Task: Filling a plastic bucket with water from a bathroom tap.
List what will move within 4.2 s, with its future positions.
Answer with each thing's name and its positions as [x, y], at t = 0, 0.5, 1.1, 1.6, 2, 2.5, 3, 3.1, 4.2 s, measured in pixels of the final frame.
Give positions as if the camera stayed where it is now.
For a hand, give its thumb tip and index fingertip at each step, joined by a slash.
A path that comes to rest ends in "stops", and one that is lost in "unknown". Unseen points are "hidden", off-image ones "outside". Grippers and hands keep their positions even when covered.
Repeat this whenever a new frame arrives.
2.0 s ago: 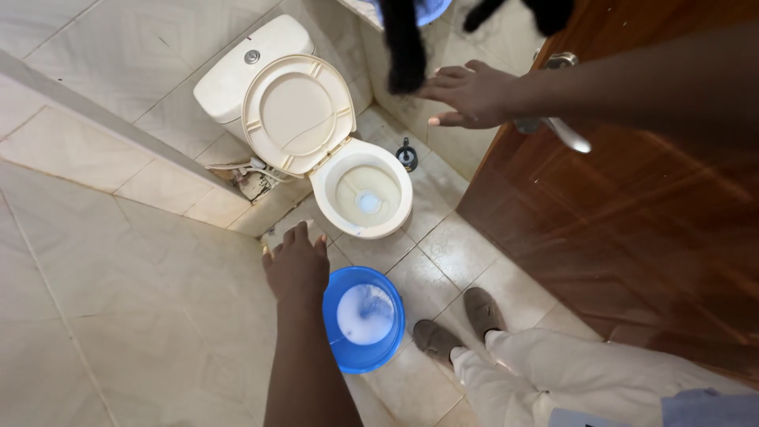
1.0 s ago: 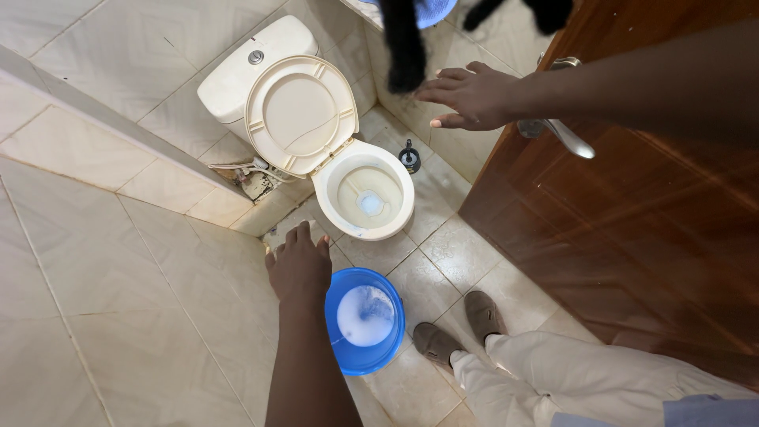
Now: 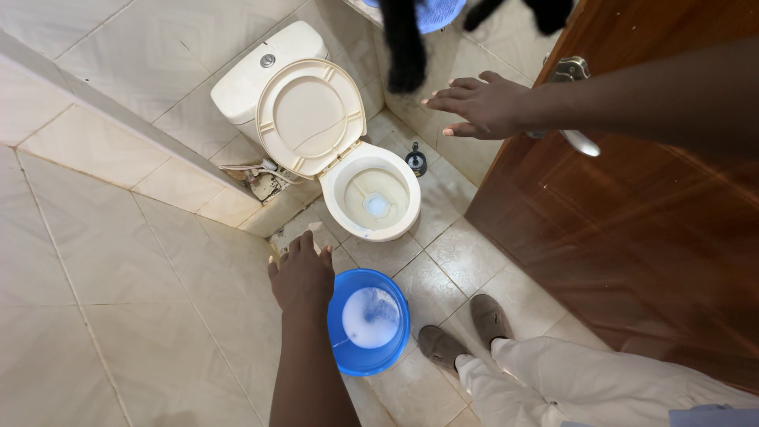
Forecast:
right hand: [447, 135]/[430, 102] [449, 145]/[431, 113] [451, 146]/[435, 105] [445, 142]/[425, 103] [441, 144]/[421, 109] [442, 147]/[420, 112] [438, 151]/[415, 117] [438, 151]/[415, 117] [444, 157]/[420, 123]

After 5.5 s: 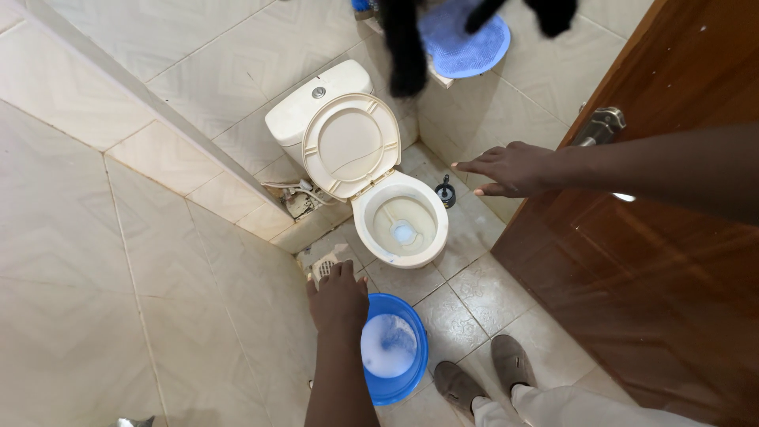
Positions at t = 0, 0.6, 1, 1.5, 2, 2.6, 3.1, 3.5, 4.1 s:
left hand: [362, 280]/[347, 264] [363, 285]/[348, 272] [365, 286]/[351, 269] [362, 296]/[356, 274] [363, 297]/[356, 276] [368, 295]/[359, 278] [350, 302]/[357, 301] [354, 295]/[361, 297] [372, 293]/[366, 283]
right hand: [475, 196]/[456, 164] [481, 202]/[461, 172] [493, 204]/[472, 175] [496, 211]/[471, 181] [496, 216]/[471, 186] [506, 222]/[472, 199] [510, 227]/[476, 208] [509, 233]/[476, 212] [510, 231]/[483, 211]

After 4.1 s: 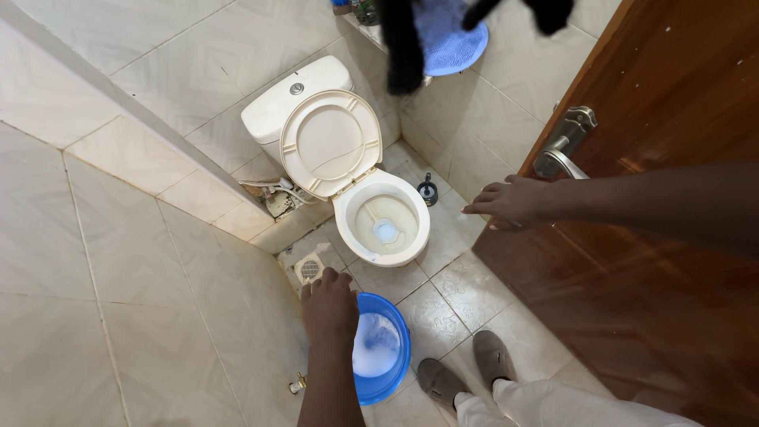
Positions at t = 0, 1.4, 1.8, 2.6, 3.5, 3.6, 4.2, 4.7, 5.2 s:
left hand: [355, 294]/[349, 284] [348, 309]/[353, 297] [350, 313]/[354, 300] [356, 317]/[356, 305] [356, 316]/[355, 307] [355, 314]/[356, 304] [356, 319]/[356, 311] [358, 319]/[359, 311] [350, 325]/[358, 316]
right hand: [492, 229]/[464, 209] [498, 242]/[473, 223] [489, 250]/[473, 230] [507, 259]/[491, 239] [514, 272]/[497, 254] [516, 273]/[499, 255] [501, 266]/[477, 247] [509, 265]/[484, 243] [513, 270]/[489, 248]

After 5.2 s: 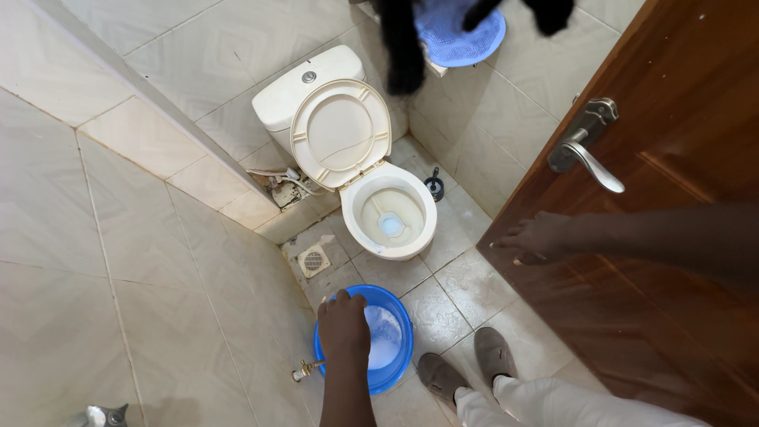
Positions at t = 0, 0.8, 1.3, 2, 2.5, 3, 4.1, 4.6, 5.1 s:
left hand: [353, 315]/[361, 306] [351, 332]/[361, 311] [350, 327]/[360, 309] [356, 317]/[357, 310] [355, 314]/[356, 305] [360, 319]/[361, 313] [361, 317]/[362, 313] [364, 314]/[364, 306] [362, 305]/[359, 297]
right hand: [517, 265]/[494, 243] [515, 273]/[491, 252] [513, 274]/[491, 254] [514, 283]/[495, 265] [515, 290]/[499, 272] [521, 299]/[506, 285] [508, 278]/[489, 259] [504, 278]/[481, 257] [455, 206]/[433, 179]

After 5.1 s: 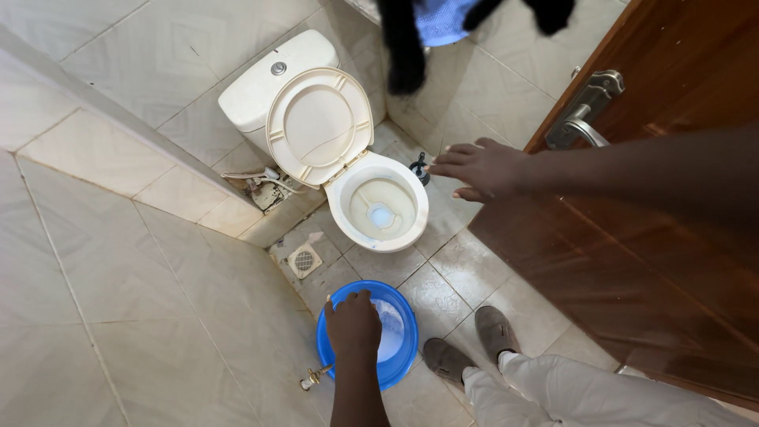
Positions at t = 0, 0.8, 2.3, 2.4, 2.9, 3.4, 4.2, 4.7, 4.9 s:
left hand: [371, 306]/[366, 298] [356, 254]/[354, 239] [355, 251]/[350, 238] [348, 245]/[345, 232] [321, 223]/[296, 187] [345, 248]/[331, 219] [324, 215]/[302, 182] [307, 213]/[280, 182] [312, 236]/[285, 206]
right hand: [456, 195]/[431, 169] [450, 179]/[415, 148] [453, 174]/[422, 147] [445, 167]/[414, 137] [382, 69]/[385, 4] [509, 271]/[476, 255] [447, 154]/[418, 118] [430, 115]/[425, 89] [437, 134]/[426, 101]

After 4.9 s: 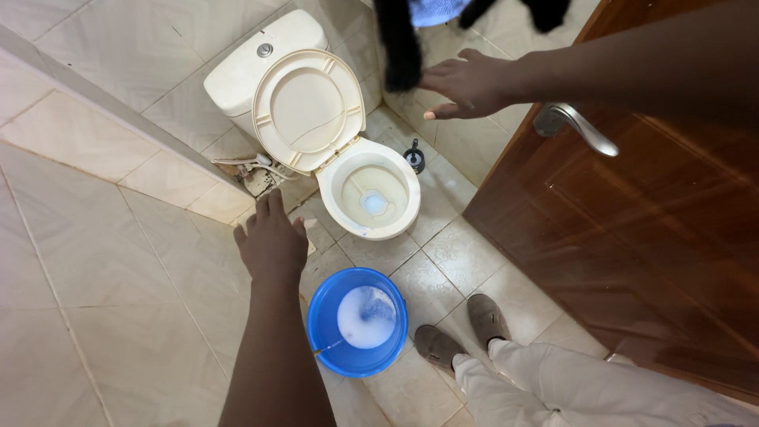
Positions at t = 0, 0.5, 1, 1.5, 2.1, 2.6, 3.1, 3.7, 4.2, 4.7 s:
brass tap handle: [289, 367] [289, 367] [289, 367] [293, 337] [295, 349] [295, 367] stops
left hand: [301, 222]/[274, 191] [315, 285]/[292, 259] [321, 337]/[303, 316] [296, 309]/[283, 311] [285, 323]/[280, 336] [286, 340]/[290, 350] [290, 340]/[292, 353] [294, 340]/[296, 352] stops
right hand: [429, 117]/[418, 83] [420, 163]/[396, 129] [401, 210]/[370, 186] [391, 239]/[368, 222] [381, 270]/[357, 250] [380, 290]/[356, 272] [386, 295]/[363, 277] [390, 296]/[368, 278] [398, 296]/[374, 281] [403, 295]/[377, 282]

